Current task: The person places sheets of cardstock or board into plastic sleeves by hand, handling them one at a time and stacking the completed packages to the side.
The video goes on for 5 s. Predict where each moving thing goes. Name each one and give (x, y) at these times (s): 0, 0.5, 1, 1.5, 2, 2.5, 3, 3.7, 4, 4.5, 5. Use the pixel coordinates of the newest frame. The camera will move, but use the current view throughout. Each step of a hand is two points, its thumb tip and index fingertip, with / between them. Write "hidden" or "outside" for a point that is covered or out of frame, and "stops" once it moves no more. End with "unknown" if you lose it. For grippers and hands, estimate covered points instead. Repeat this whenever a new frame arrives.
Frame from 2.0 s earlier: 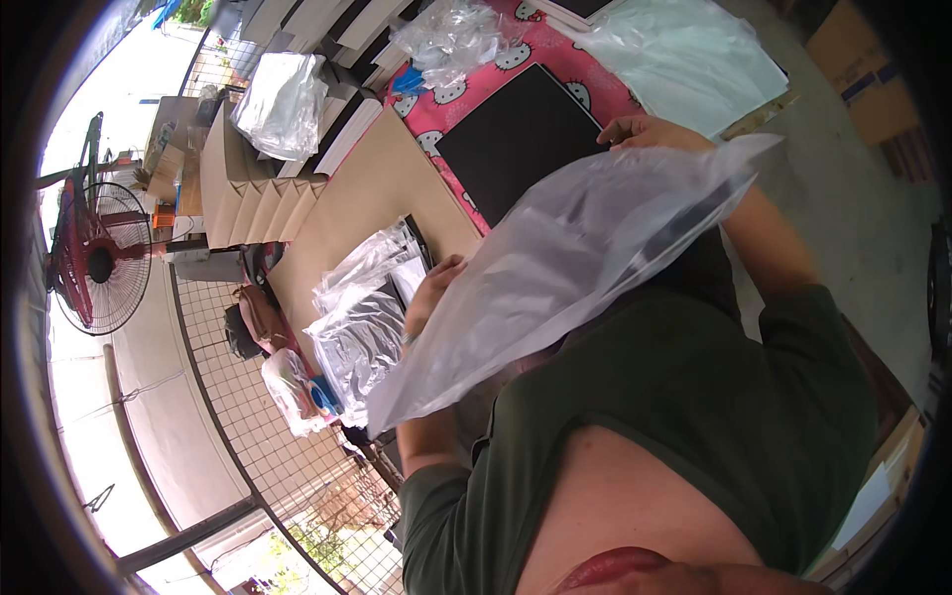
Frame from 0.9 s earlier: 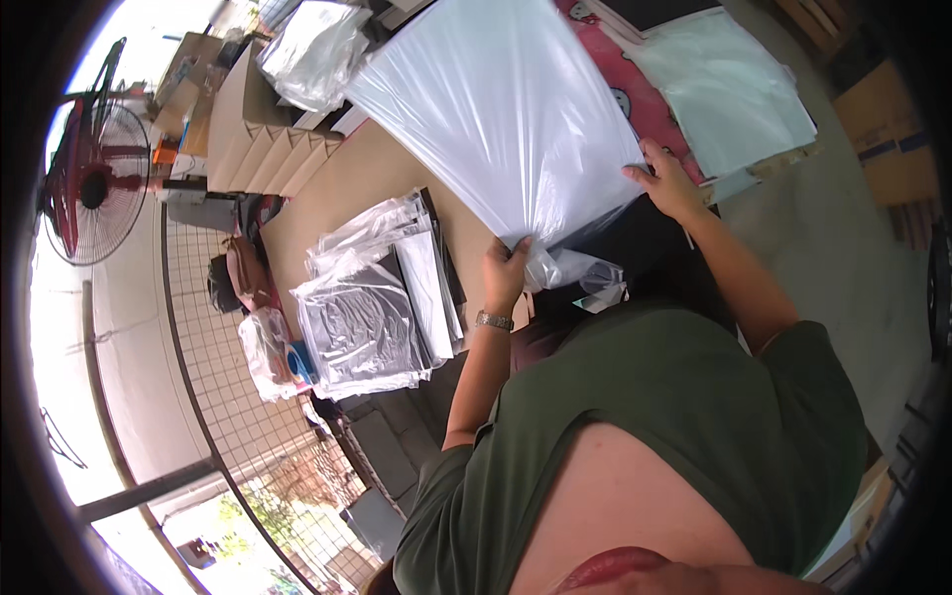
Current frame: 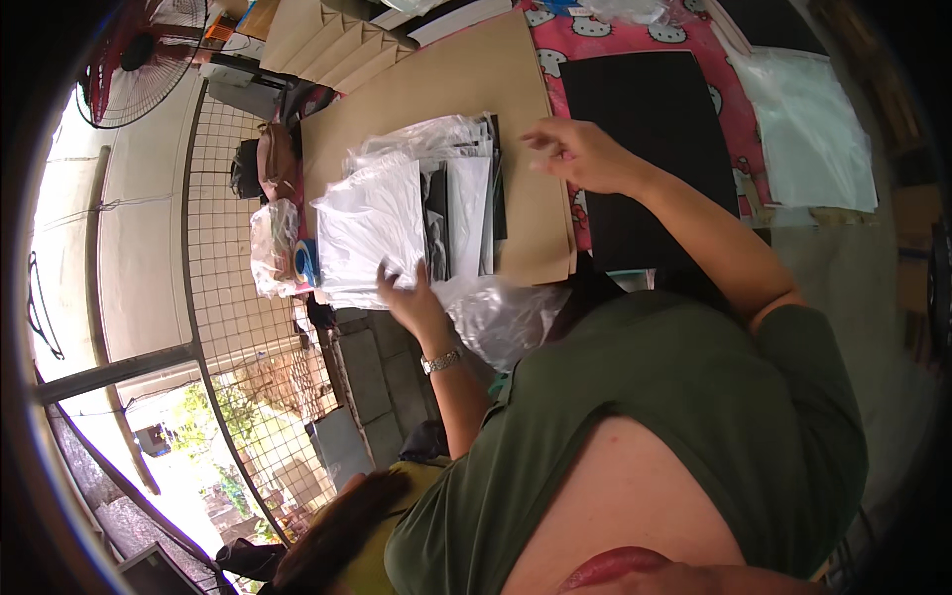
clear plastic sleeve: (503, 317) (627, 198) (684, 215) (656, 197) (639, 256) (694, 199) (647, 175) (688, 117) (641, 112) (628, 70) outside
black cardstock sheet: (652, 141) (652, 141) (652, 141) (652, 141) (652, 141) (652, 141) (652, 141) (652, 141) (652, 141) (647, 173) (689, 112)
left hand: (424, 263)/(397, 260) (525, 216)/(519, 161) (571, 212)/(570, 162) (563, 192)/(556, 173) (522, 189)/(539, 188) (586, 181)/(582, 176) (445, 163)/(474, 153) (544, 159)/(551, 164) (503, 97)/(519, 86) (553, 72)/(549, 80) outside
right hand: (539, 169)/(525, 138) (595, 142)/(592, 140) (613, 167)/(601, 154) (616, 120)/(611, 121) (716, 146)/(696, 158) (668, 124)/(655, 141) (694, 145)/(676, 147) (729, 82)/(715, 77) (700, 108)/(682, 111) (685, 61)/(690, 54) outside

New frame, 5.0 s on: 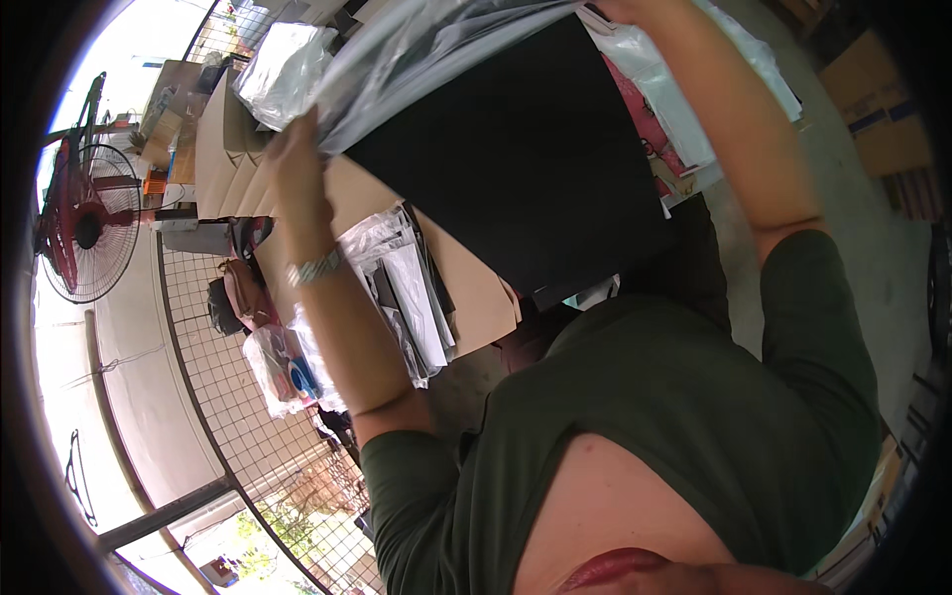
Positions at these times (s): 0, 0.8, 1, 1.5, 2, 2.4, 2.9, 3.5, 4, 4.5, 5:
clear plastic sleeve: (439, 52) (452, 162) (455, 156) (492, 247) (349, 339) (351, 334) stops
black cardstock sheet: (528, 156) (458, 165) (457, 160) (488, 250) (348, 340) (351, 335) stops
white cardstock sheet: hidden (585, 242) (585, 242) (585, 242) (585, 242) (585, 242) (559, 183) (584, 195) stops
clear plastic sleeve: hidden hidden hidden hidden hidden hidden hidden (686, 84) (689, 83) (664, 149) (668, 144)
left hand: (315, 122)/(322, 125) (448, 270)/(457, 260) (457, 276)/(465, 269) (490, 358)/(477, 343) (388, 387)/(390, 383) (400, 366)/(398, 375) (525, 271)/(496, 239) (521, 311)/(486, 284) (547, 242)/(546, 219) (596, 203)/(593, 196) (652, 236)/(675, 182)
right hand: outside (627, 180)/(615, 167) (623, 186)/(617, 181) (610, 282)/(609, 260) (467, 298)/(456, 292) (628, 114)/(629, 112) (623, 197)/(631, 160) (692, 60)/(697, 53) (685, 129)/(679, 120) (649, 129)/(664, 103) (693, 120)/(706, 99)

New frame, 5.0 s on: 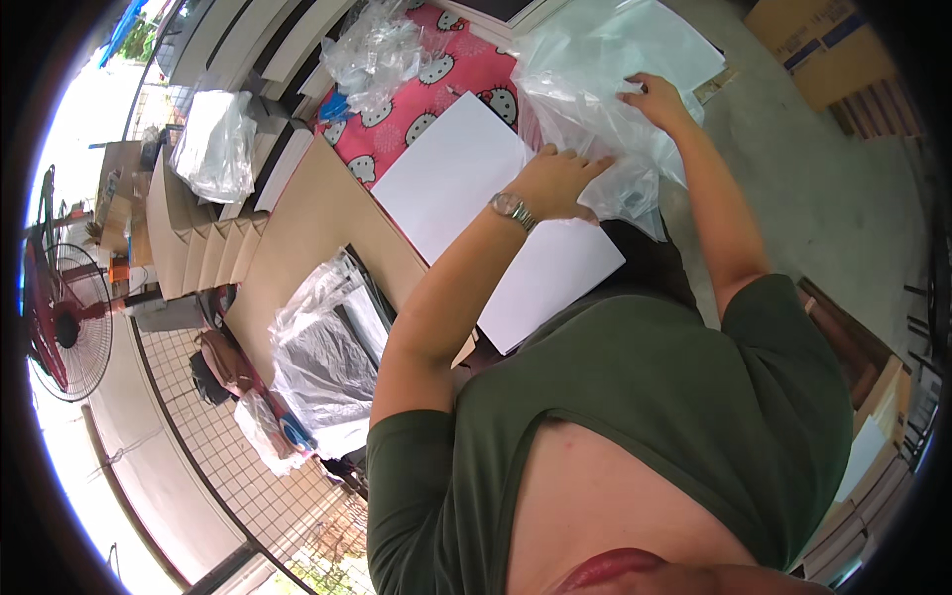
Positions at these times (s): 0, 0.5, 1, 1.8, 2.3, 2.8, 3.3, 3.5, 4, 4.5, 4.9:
clear plastic sleeve: (598, 126) (598, 141) (640, 136) (582, 219) (506, 278) (481, 235) (482, 305) (471, 290) (446, 272) (444, 281) (440, 272)
left hand: (593, 224)/(607, 165) (540, 230)/(558, 216) (587, 198)/(602, 182) (510, 246)/(521, 220) (427, 330)/(421, 316) (428, 355)/(419, 342) (340, 275)/(343, 262) (373, 260)/(387, 244) (370, 270)/(368, 248) (364, 273)/(362, 253) (379, 253)/(368, 239)
right hand: (620, 97)/(632, 73) (609, 153)/(615, 117) (685, 134)/(704, 125) (557, 222)/(530, 202) (453, 192)/(469, 213) (461, 82)/(445, 75) (392, 292)/(361, 311) (349, 224)/(338, 210) (371, 177)/(366, 176) (369, 225)/(380, 208) (400, 196)/(409, 187)

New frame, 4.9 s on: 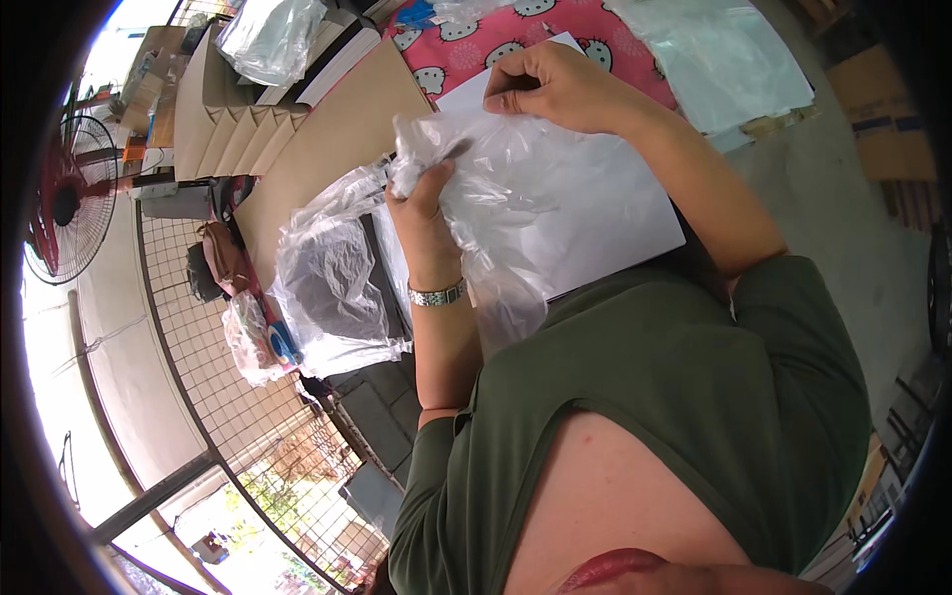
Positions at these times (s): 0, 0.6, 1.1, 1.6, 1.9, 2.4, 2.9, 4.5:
white cardstock sheet: (580, 186) (580, 186) (580, 186) (580, 186) (580, 186) (580, 186) (543, 141) (590, 213)
clear plastic sleeve: (506, 201) (515, 259) (468, 272) (521, 206) (514, 212) (491, 159) (469, 92) (600, 219)
left hand: (451, 159)/(438, 143) (440, 265)/(429, 235) (357, 289)/(358, 252) (445, 267)/(431, 246) (369, 227)/(386, 205) (413, 116)/(410, 112) (334, 103)/(345, 115) (357, 262)/(338, 247)
right hand: (491, 105)/(501, 99) (510, 218)/(506, 224) (548, 169)/(566, 183) (601, 65)/(587, 79) (596, 98)/(590, 104) (545, 41)/(538, 29) outside (893, 181)/outside

